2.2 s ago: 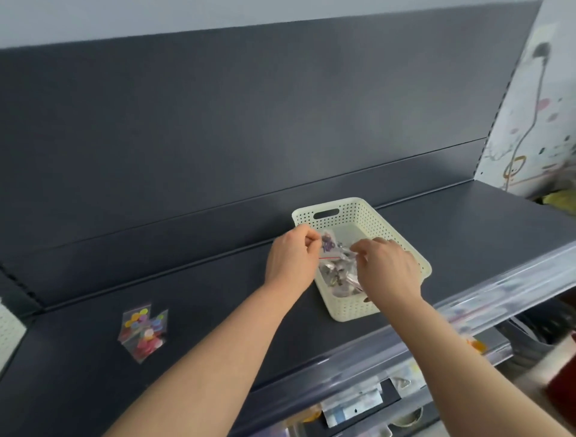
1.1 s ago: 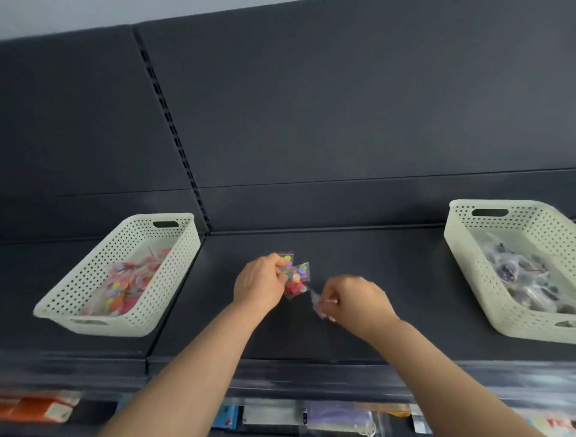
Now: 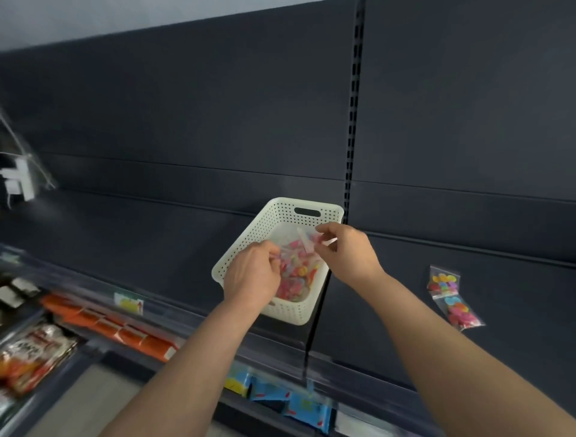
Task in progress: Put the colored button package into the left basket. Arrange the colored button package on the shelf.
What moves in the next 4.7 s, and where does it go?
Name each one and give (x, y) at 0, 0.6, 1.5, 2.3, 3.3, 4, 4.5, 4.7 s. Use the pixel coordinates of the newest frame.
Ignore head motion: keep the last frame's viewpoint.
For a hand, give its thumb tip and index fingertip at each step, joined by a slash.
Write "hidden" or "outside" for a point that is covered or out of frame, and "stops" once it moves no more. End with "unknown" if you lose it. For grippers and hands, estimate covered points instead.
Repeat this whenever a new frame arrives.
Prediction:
white perforated basket of colored buttons: (281, 259) (281, 259) (281, 259) (281, 259) (231, 276) outside outside (0, 252)
colored button packet, mostly yellow: (444, 282) (444, 282) (395, 234) (264, 261) hidden hidden hidden hidden
colored button packet, pink and blue: (460, 313) (448, 304) (437, 279) (307, 255) hidden hidden hidden hidden
left hand: (275, 254)/(279, 245) (398, 258)/(407, 257) (399, 240)/(397, 239) (247, 261)/(250, 246) (160, 302)/(170, 293) outside outside outside
right hand: (317, 239)/(316, 226) (440, 306)/(448, 296) (462, 280)/(448, 281) (311, 254)/(309, 236) (287, 269)/(276, 264) outside (4, 289)/(7, 289) (35, 243)/(40, 243)

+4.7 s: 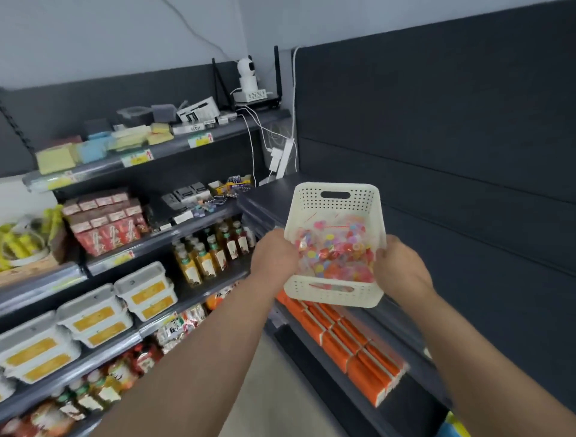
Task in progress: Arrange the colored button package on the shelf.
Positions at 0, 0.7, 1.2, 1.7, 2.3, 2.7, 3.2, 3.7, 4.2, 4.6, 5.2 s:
white perforated basket of colored buttons: (335, 245) (377, 222) (398, 236) (405, 240) stops
colored button packet: hidden hidden hidden (419, 225) (374, 191) (341, 186) (331, 190) (336, 197) (343, 193) stops
left hand: (287, 240)/(294, 239) (337, 204)/(348, 206) (359, 215)/(366, 217) (400, 215)/(420, 214) (374, 176)/(376, 179) (337, 172)/(339, 173) (327, 179)/(327, 181) (334, 188)/(335, 181) (336, 188)/(343, 186) (367, 183)/(373, 182) (385, 222)/(394, 222)
right hand: (385, 253)/(380, 251) (406, 233)/(408, 230) (422, 254)/(429, 245) (428, 233)/(427, 217) (366, 188)/(378, 186) (348, 182)/(342, 182) (330, 185)/(332, 185) (335, 195)/(341, 193) (351, 186)/(353, 186) (386, 195)/(385, 193) (422, 224)/(419, 218)

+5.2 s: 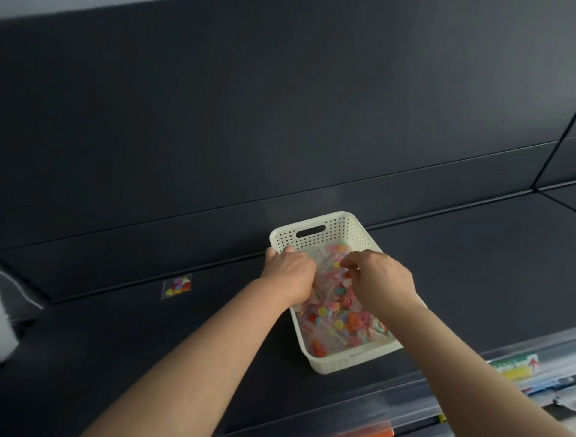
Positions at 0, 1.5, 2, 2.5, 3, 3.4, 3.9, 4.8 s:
colored button packet: hidden (197, 293) (171, 291) stops
colored button packet: hidden hidden hidden hidden hidden (335, 258) (252, 269) (168, 305)
left hand: (305, 287)/(309, 278) (183, 290)/(175, 278) (159, 288)/(143, 285) (177, 278)/(173, 276) (322, 260)/(327, 255) (330, 254)/(328, 251) (247, 258)/(251, 254) (153, 297)/(146, 291)
right hand: (355, 262)/(338, 256) (198, 293)/(210, 275) (173, 293)/(191, 269) (198, 276)/(197, 273) (369, 272)/(352, 259) (362, 265)/(357, 242) (257, 267)/(263, 264) (172, 300)/(188, 279)

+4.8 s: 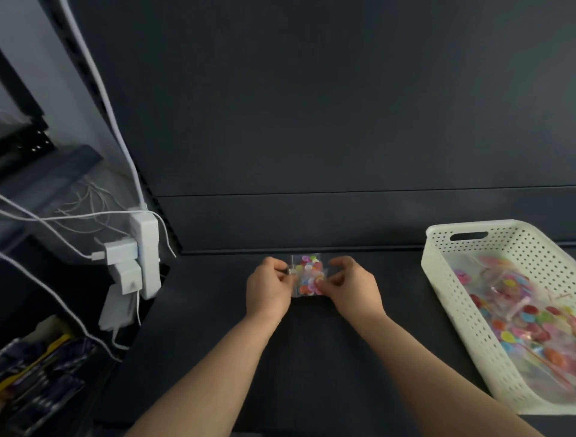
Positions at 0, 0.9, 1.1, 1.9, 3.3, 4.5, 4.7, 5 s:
colored button packet: hidden hidden hidden (566, 283) (304, 294) stops
colored button packet: hidden hidden hidden hidden hidden hidden (523, 278) (439, 273)
left hand: (293, 272)/(285, 264) (426, 263)/(425, 258) (503, 282)/(506, 279) (543, 279)/(554, 273) (301, 285)/(283, 271) (540, 308)/(551, 312) (519, 267)/(524, 272) (427, 262)/(428, 267)
right hand: (318, 280)/(330, 261) (462, 277)/(453, 273) (559, 305)/(529, 289) (562, 286)/(563, 264) (318, 286)/(325, 274) outside/(559, 294) (560, 307)/(537, 274) (461, 276)/(461, 271)

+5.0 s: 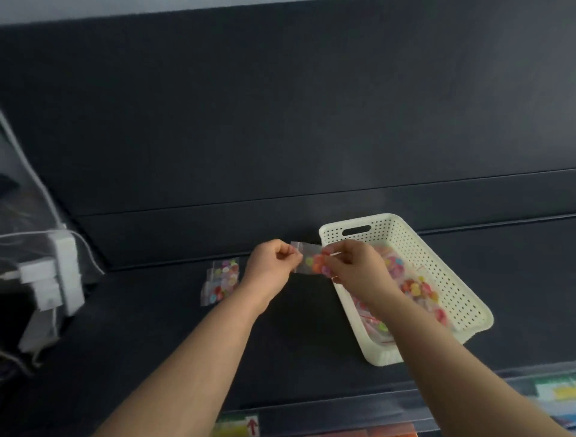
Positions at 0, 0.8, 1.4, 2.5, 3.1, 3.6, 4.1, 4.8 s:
colored button packet: (311, 259) (215, 307) stops
colored button packet: hidden hidden hidden (396, 265) (324, 260) (232, 306) (214, 313) (214, 314)
left hand: (299, 251)/(300, 255) (205, 296)/(192, 293) (295, 258)/(296, 254) (382, 249)/(393, 251) (307, 238)/(309, 242) (216, 289)/(214, 294) (203, 297)/(192, 294) (363, 270)/(369, 268)
right hand: (320, 259)/(321, 255) (226, 292)/(233, 286) (344, 265)/(334, 255) (398, 266)/(414, 248) (336, 257)/(334, 254) (233, 313)/(245, 296) (219, 309)/(235, 295) (416, 283)/(399, 273)

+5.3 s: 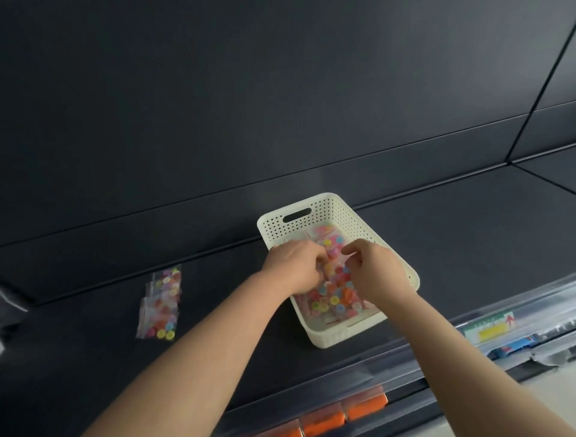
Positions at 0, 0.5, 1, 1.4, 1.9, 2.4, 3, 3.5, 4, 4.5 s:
colored button packet: (331, 267) (327, 240) (280, 254) (178, 334) (158, 339) stops
bunch of colored button packets: hidden hidden hidden hidden hidden hidden hidden (364, 247) (383, 256) (260, 272)
left hand: (325, 270)/(329, 263) (325, 241)/(312, 220) (263, 243)/(272, 252) (160, 331)/(157, 341) (147, 329)/(135, 328) (149, 326)/(120, 316) (293, 266)/(271, 254) (363, 256)/(355, 218) (373, 253)/(384, 244) (259, 260)/(264, 252)
right hand: (357, 258)/(342, 252) (337, 252)/(335, 232) (287, 256)/(291, 234) (181, 334)/(190, 308) (164, 335)/(175, 305) (158, 329)/(166, 304) (335, 263)/(320, 252) (411, 241)/(388, 222) (432, 250)/(412, 223) (320, 251)/(306, 208)

